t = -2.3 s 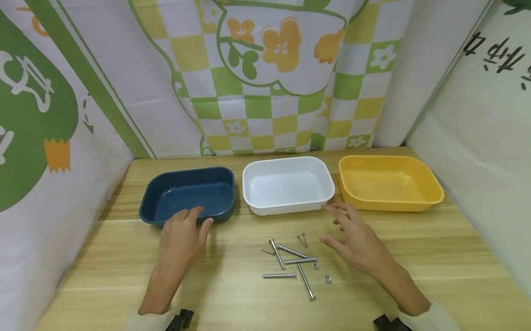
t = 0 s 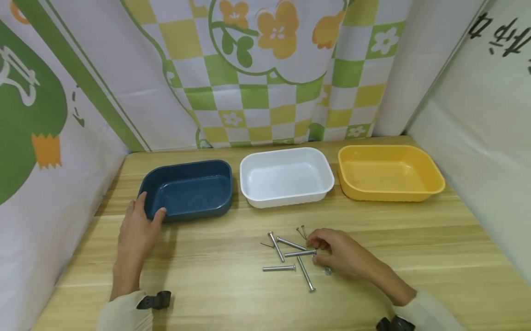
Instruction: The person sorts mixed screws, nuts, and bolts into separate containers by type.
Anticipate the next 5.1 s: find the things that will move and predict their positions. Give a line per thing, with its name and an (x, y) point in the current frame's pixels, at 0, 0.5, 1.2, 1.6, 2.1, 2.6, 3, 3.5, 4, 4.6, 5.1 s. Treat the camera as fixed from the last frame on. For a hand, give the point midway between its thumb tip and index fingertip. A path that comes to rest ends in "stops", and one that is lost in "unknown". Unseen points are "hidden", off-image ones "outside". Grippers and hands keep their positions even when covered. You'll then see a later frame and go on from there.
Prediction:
long silver bolt: (300, 254) (300, 254) (302, 254) (302, 252) (293, 239) (279, 225) (260, 213) (239, 202) (217, 198) (207, 200) (202, 200)
right hand: (313, 251) (312, 250) (315, 252) (315, 251) (308, 240) (294, 226) (276, 215) (253, 203) (232, 199) (220, 200) (220, 199)

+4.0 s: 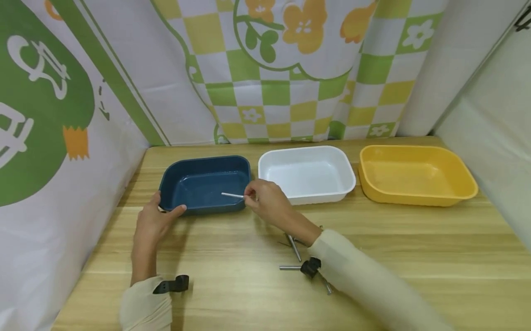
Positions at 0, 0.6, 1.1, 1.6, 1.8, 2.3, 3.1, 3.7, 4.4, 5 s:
long silver bolt: (236, 195) (222, 196) (216, 196) (207, 196) stops
long silver bolt: (309, 244) (309, 244) (309, 244) (309, 244) (309, 244) (309, 244) (309, 244) (308, 242) (301, 233) (276, 212)
right hand: (250, 197) (238, 196) (238, 196) (260, 198) (273, 200) (299, 215) (313, 239) (311, 242) (305, 234) (282, 213)

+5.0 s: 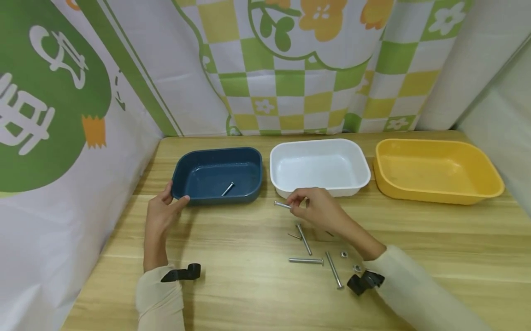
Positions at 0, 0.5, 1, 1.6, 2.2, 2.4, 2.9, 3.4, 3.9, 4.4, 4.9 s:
long silver bolt: (287, 206) (252, 194) (236, 189) (234, 187) (244, 173) stops
right hand: (293, 207) (261, 195) (245, 189) (243, 190) (272, 189) (284, 192) (312, 212) (332, 232) (336, 247) (335, 261) (330, 264)

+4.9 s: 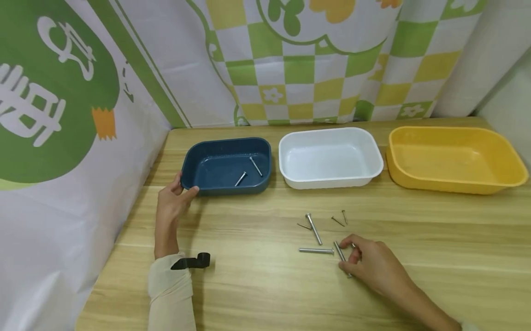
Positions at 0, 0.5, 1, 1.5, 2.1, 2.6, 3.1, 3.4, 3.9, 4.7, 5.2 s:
long silver bolt: (343, 258) (342, 255) (340, 239) (332, 204) (299, 177) (267, 176) (248, 175) (243, 178) (247, 186) (248, 169) (248, 169)
right hand: (341, 255) (344, 253) (343, 236) (334, 204) (304, 179) (274, 177) (255, 177) (251, 179) (248, 180) (265, 180) (290, 188)

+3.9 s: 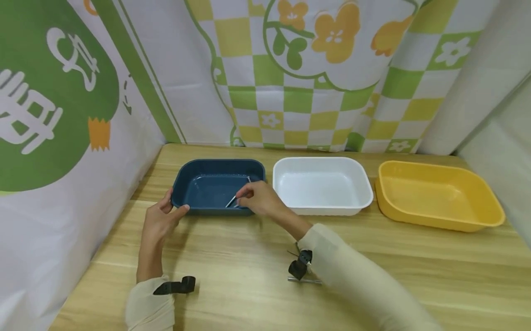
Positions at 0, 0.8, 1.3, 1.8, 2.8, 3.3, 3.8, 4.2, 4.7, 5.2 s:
long silver bolt: (240, 205) (241, 188) stops
long silver bolt: (305, 256) (305, 256) (305, 256) (305, 256) (305, 256) (307, 251) (301, 244) (291, 235) (273, 222) (257, 208)
right hand: (241, 200) (259, 200) (284, 211) (314, 221) (307, 247) (309, 250) (303, 245) (293, 235) (277, 222) (262, 210)

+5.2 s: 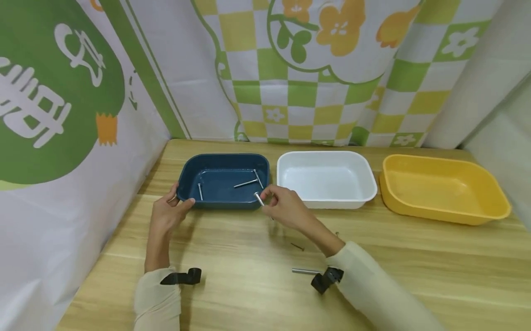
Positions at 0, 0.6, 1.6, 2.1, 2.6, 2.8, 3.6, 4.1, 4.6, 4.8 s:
long silver bolt: (261, 202) (247, 190) (242, 195) (240, 185) stops
right hand: (266, 204) (251, 193) (249, 191) (257, 197) (293, 201) (312, 200) (331, 231) (315, 256) (310, 267) (309, 271)

